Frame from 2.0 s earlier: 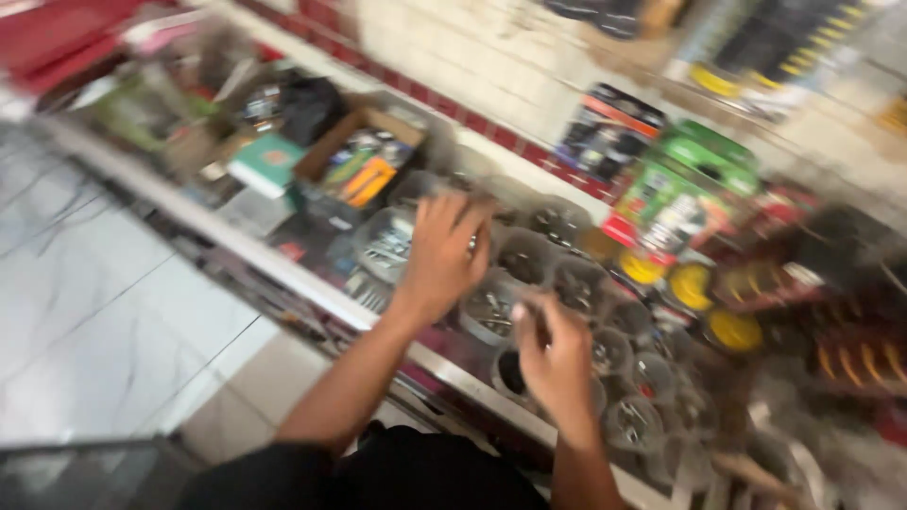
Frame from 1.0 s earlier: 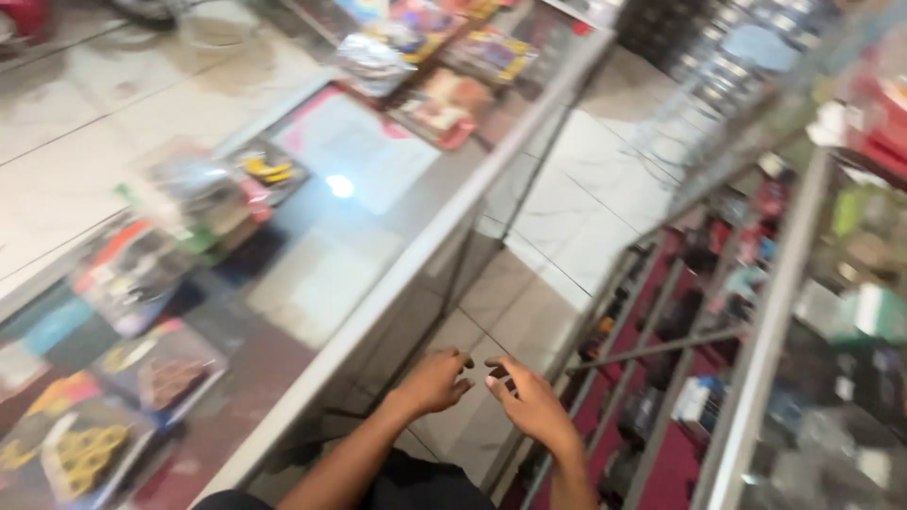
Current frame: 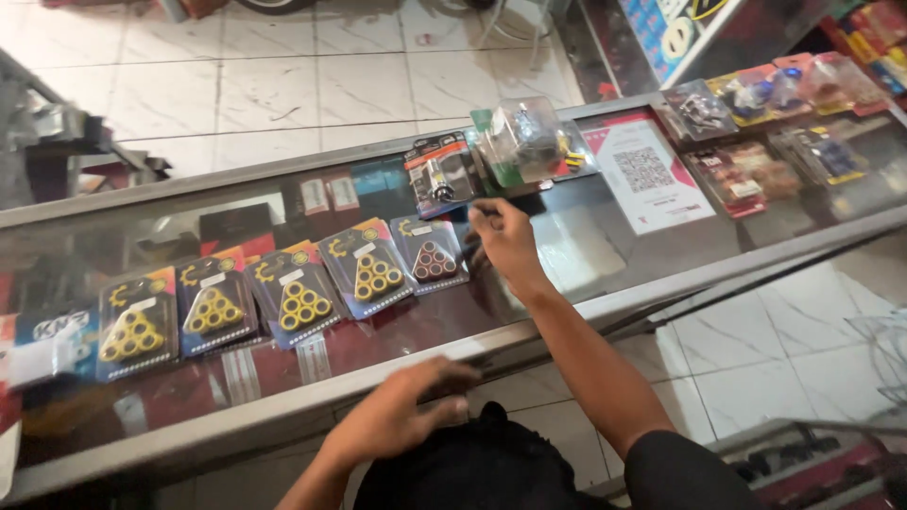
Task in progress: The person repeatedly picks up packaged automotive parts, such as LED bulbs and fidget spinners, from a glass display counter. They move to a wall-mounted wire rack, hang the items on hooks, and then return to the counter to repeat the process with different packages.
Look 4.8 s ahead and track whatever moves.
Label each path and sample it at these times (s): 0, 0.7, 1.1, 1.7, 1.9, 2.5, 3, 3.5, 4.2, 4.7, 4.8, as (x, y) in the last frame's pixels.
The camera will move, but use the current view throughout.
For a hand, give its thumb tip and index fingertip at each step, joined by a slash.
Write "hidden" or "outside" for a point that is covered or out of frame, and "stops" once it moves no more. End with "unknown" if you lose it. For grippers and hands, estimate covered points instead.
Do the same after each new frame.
black and orange OSRAM LED bulb pack: (442, 173) (446, 157) (454, 161) (545, 300) (587, 388) outside outside outside outside outside outside
left hand: (464, 409)/(474, 376) (454, 187)/(444, 172) (440, 173)/(425, 154) (542, 324)/(502, 247) (571, 402)/(550, 316) outside outside outside unknown
right hand: (471, 213)/(472, 206) (468, 169)/(474, 174) (485, 178)/(482, 183) (586, 352)/(578, 343) (625, 443)/(625, 405) outside outside outside unknown

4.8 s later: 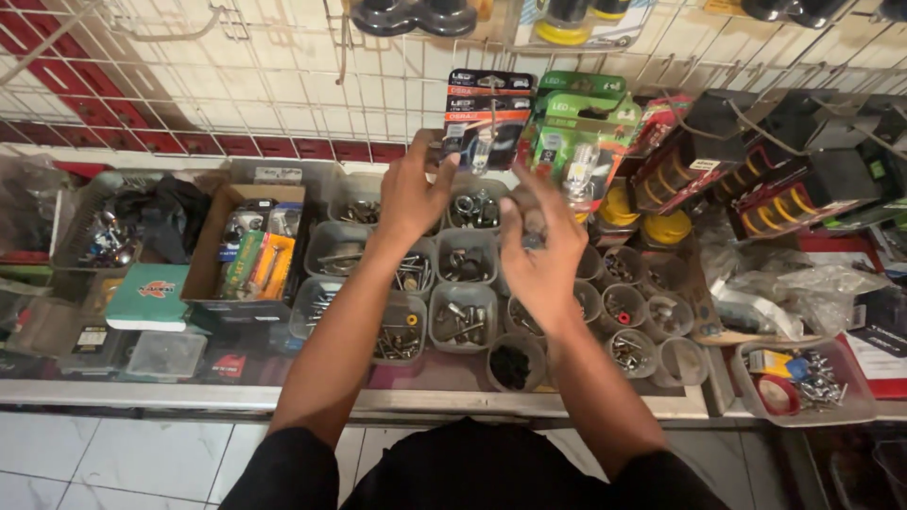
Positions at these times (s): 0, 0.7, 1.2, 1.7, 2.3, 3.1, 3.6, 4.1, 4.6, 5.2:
black and orange OSRAM LED bulb pack: (486, 135) (516, 113) (505, 119) (512, 117) (511, 114) (469, 150) stops
left hand: (456, 159)/(440, 132) (487, 125)/(503, 91) (485, 115)/(483, 80) (497, 105)/(503, 72) (497, 99)/(497, 76) (426, 213)/(400, 173) outside outside outside outside
right hand: (510, 204)/(522, 166) (505, 155)/(503, 134) (500, 194)/(495, 157) (482, 209)/(482, 154) (479, 203)/(482, 150) (455, 279)/(460, 231) (420, 508)/(408, 495) outside outside outside

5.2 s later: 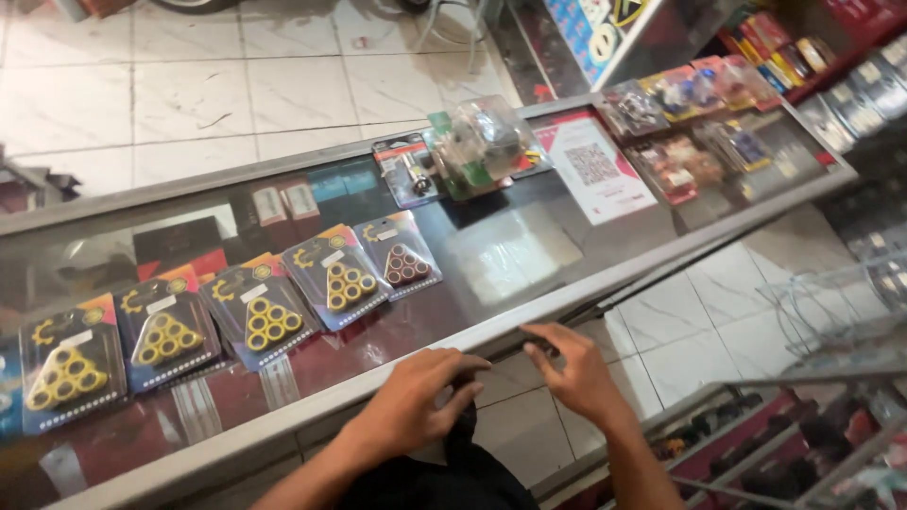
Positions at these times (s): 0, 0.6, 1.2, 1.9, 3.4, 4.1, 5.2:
black and orange OSRAM LED bulb pack: (408, 169) (408, 169) (469, 72) (542, 54) outside outside outside
left hand: (477, 394)/(484, 369) (466, 155)/(451, 148) (445, 119)/(382, 98) (472, 130)/(432, 99) outside outside outside
right hand: (527, 349)/(526, 329) (534, 108)/(532, 92) (480, 103)/(485, 58) (488, 94)/(502, 43) outside outside outside

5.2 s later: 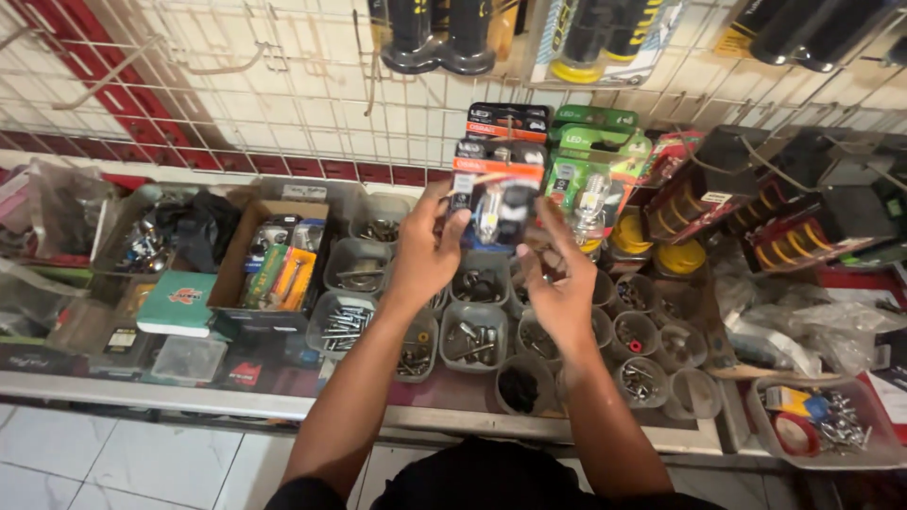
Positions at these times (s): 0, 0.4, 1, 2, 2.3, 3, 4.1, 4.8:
black and orange OSRAM LED bulb pack: (496, 195) (503, 164) (512, 158) (518, 160) (514, 161) (509, 161) (492, 158) hidden
left hand: (468, 208)/(460, 180) (473, 180)/(457, 158) (484, 135)/(478, 98) (505, 114)/(495, 104) (476, 106)/(478, 103) (467, 119)/(476, 110) (435, 152)/(430, 133) outside
right hand: (523, 249)/(545, 201) (530, 211)/(542, 173) (522, 173)/(516, 153) (499, 230)/(500, 167) (491, 220)/(500, 165) (485, 225)/(497, 165) (469, 240)/(484, 179) outside

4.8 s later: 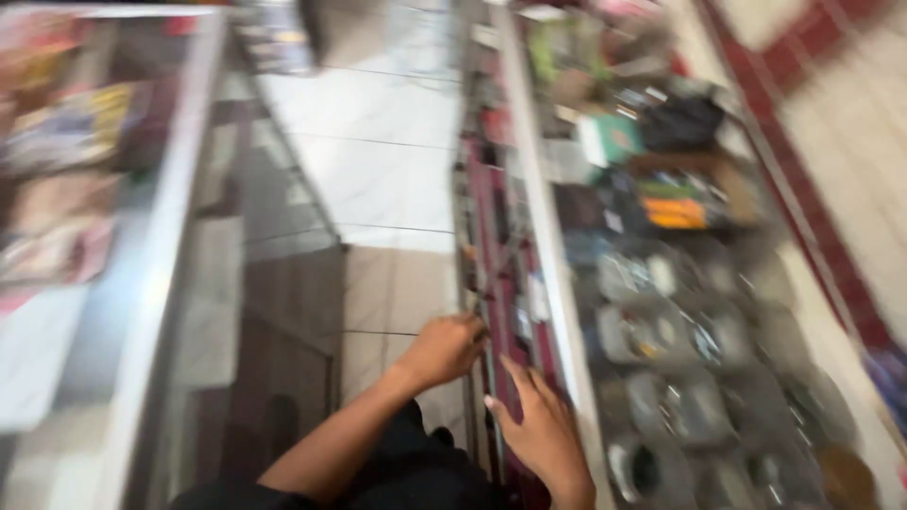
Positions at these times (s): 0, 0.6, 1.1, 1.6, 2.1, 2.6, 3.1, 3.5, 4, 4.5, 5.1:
clear blister pack on green, white and red card: hidden outside outside outside outside outside outside (390, 399) (570, 342) (765, 339) outside
left hand: (486, 346)/(481, 334) outside outside outside outside outside outside (319, 438)/(325, 390) (526, 337)/(539, 309) (712, 296)/(737, 282) outside
right hand: (492, 401)/(506, 355) (273, 509)/(262, 470) outside outside outside outside outside/(224, 452) (447, 405)/(435, 388) (607, 389)/(600, 365) (767, 404)/(776, 383) outside

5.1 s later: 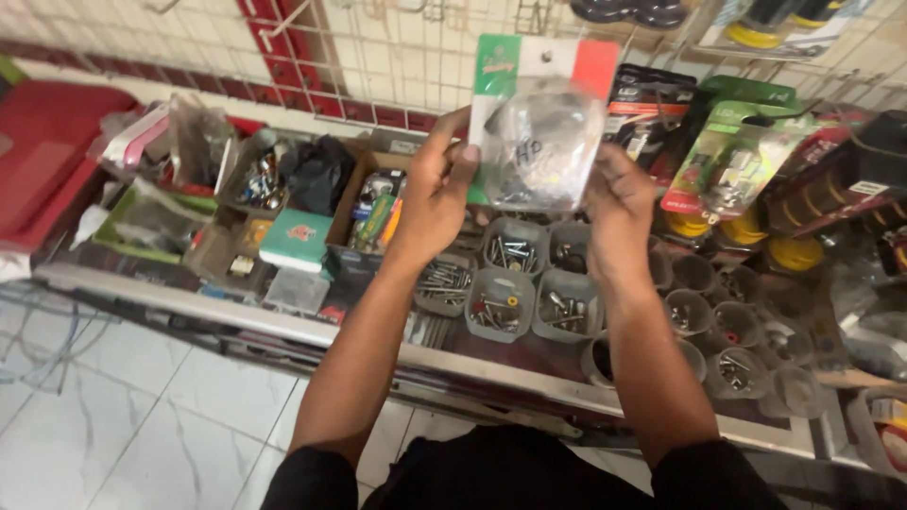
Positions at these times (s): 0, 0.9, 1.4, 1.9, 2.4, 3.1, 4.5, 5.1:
clear blister pack on green, white and red card: (540, 125) (520, 46) (546, 31) (543, 33) (503, 53) hidden hidden hidden
left hand: (477, 147)/(483, 108) (467, 60)/(455, 38) (533, 19)/outside (532, 23)/outside (468, 186)/(454, 150) outside/(393, 502) outside outside
right hand: (579, 180)/(573, 154) (522, 141)/(521, 66) (524, 104)/(529, 41) (525, 111)/(527, 52) (492, 185)/(507, 116) outside/(390, 500) outside outside

